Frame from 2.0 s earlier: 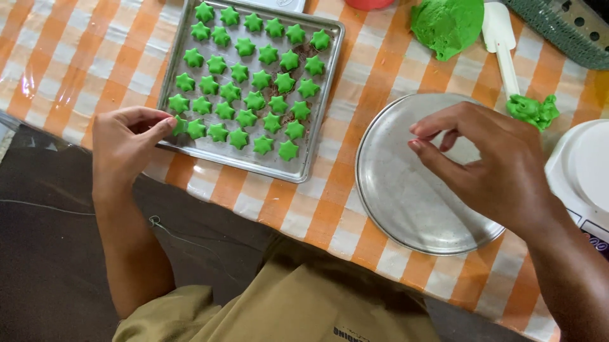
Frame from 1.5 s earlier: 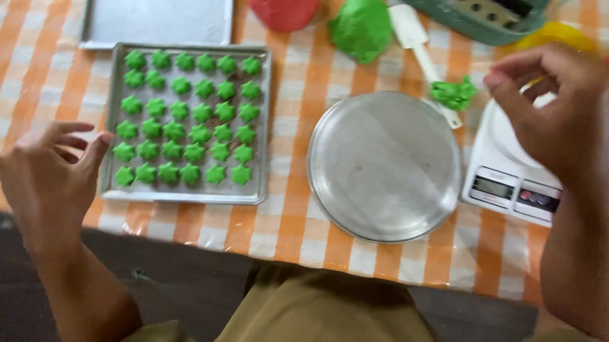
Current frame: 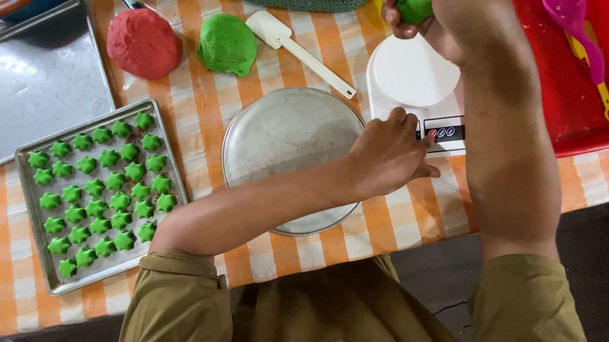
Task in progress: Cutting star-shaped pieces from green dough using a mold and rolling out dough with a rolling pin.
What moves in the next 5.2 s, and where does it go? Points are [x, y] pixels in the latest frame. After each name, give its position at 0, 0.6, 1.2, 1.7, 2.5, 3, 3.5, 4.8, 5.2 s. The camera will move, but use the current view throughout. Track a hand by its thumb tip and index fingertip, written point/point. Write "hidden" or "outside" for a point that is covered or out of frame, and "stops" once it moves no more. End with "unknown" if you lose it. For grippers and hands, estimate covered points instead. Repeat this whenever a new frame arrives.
handful of green dough: [415, 10] outside [433, 54] [429, 53] [422, 58] [415, 59] stops
white spatula: [301, 53] [301, 53] [301, 53] [301, 53] [301, 53] [301, 53] [301, 53] [293, 17] [275, 26]
left hand: [436, 175]/[426, 136] [410, 213]/[430, 161] [349, 263]/[355, 274] [345, 249]/[349, 274] [341, 248]/[371, 234] [339, 249]/[377, 227] [343, 246]/[378, 226] [263, 49]/[217, 66] [238, 52]/[227, 68]
right hand: outside [398, 12]/[396, 17] [409, 69]/[429, 37] [404, 67]/[426, 32] [395, 58]/[425, 23] unknown

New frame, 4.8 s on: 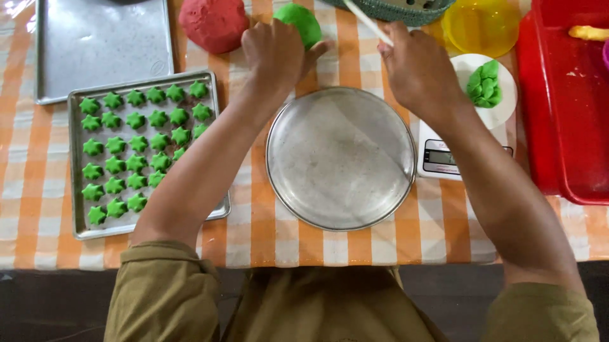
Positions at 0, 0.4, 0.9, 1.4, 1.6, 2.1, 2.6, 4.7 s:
white spatula: [366, 21] [349, 25] [327, 48] [343, 54] [336, 55] [320, 65] hidden [381, 59]
left hand: [330, 45]/[283, 53] [303, 43]/[291, 56] [284, 61]/[287, 73] [277, 77]/[282, 82] [276, 78]/[282, 84] [283, 84]/[279, 92] [341, 50]/[336, 56] [369, 29]/[360, 36]
right hand: [384, 46]/[388, 39] [375, 41]/[355, 29] [365, 55]/[329, 40] [384, 63]/[343, 55] [372, 67]/[339, 58] [354, 69]/[324, 66] [371, 30]/[359, 10] [413, 56]/[415, 50]

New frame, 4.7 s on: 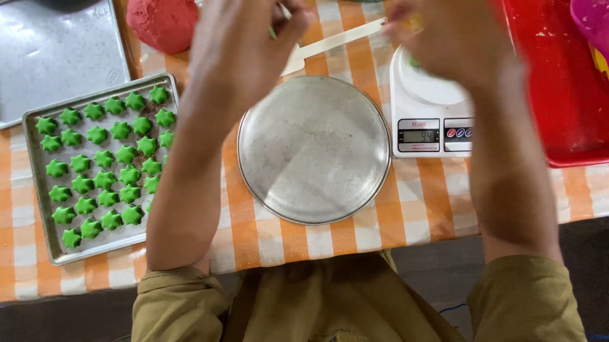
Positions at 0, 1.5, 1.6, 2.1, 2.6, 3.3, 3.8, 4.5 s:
white spatula: [328, 44] [291, 20] [286, 24] [282, 48] [279, 57] [320, 47] stops
small piece of green dough: hidden hidden hidden hidden hidden [492, 54] [470, 55] [470, 55]
left hand: [310, 13]/[302, 21] [252, 47]/[238, 56] [251, 49]/[241, 62] [239, 62]/[239, 77] [247, 55]/[248, 73] [341, 85]/[331, 91] [330, 72]/[324, 79] [318, 59]/[287, 91]
right hand: [371, 36]/[374, 29] [297, 24]/[289, 24] [295, 28]/[290, 33] [292, 45]/[284, 53] [290, 49]/[282, 36] [477, 52]/[482, 46] [511, 8]/[521, 12] [500, 10]/[525, 7]

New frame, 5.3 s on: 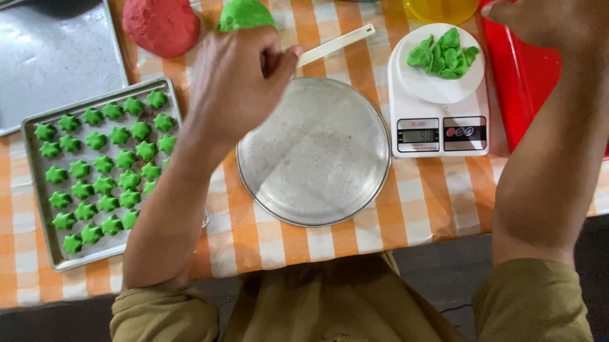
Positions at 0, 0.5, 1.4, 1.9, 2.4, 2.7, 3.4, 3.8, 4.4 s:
white spatula: [319, 51] [294, 63] [250, 77] [220, 87] stops
small piece of green dough: hidden hidden [345, 1] [445, 30] [452, 39] [452, 39] [452, 39] hidden hidden
left hand: [293, 46]/[262, 76] [264, 47]/[236, 47] [334, 14]/[340, 40] [376, 44]/[360, 62] [326, 19]/[318, 54] [318, 16]/[313, 48] [312, 10]/[305, 44] [305, 8]/[298, 45] [317, 21]/[311, 52]
right hand: [480, 12]/[499, 3] [307, 67]/[306, 57] [341, 18]/outside [452, 37]/[454, 34] [478, 4]/[485, 12] outside/[507, 8] [447, 29]/[470, 18] [409, 29]/[464, 20] [424, 67]/[446, 47]

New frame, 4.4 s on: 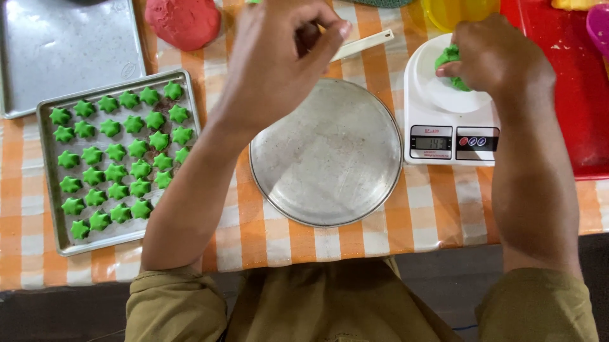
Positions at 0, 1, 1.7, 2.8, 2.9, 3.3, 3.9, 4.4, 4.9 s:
handful of green dough: [452, 66] [305, 61] [317, 69] [294, 60] [312, 85] [345, 29] [344, 82] [342, 57] [326, 62]
left hand: [348, 25]/[339, 54] [310, 6]/[317, 42] [254, 5]/outside [300, 21]/[324, 9] [274, 19]/[305, 17] [316, 18]/outside [334, 37]/[342, 20] [344, 51]/outside [335, 41]/outside
right hand: [440, 76]/[463, 57] [338, 1]/[331, 6] [311, 46]/[310, 66] [290, 82]/[272, 35] [296, 64]/[276, 52] [357, 26]/[340, 12] [331, 38]/[339, 17] [370, 28]/[346, 4] [331, 95]/outside

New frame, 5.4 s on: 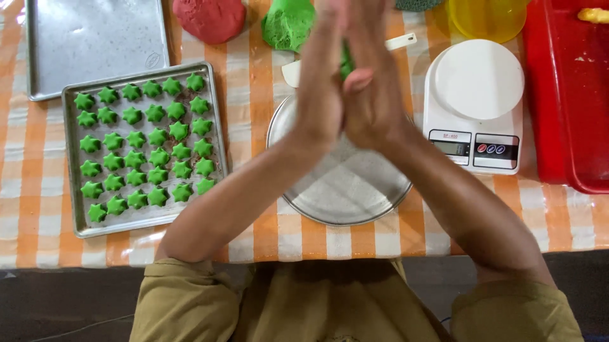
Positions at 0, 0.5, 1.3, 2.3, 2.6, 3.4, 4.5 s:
handful of green dough: [347, 63] [358, 55] [322, 20] [323, 87] [364, 73] [333, 96] [381, 84]
left hand: [349, 23]/outside [367, 21]/[381, 32] outside outside [379, 30]/outside [254, 10]/outside [415, 70]/outside
right hand: [365, 82]/outside outside/[465, 0] outside [321, 86]/[302, 32] [401, 15]/outside [314, 102]/[301, 54] [436, 47]/[405, 19]

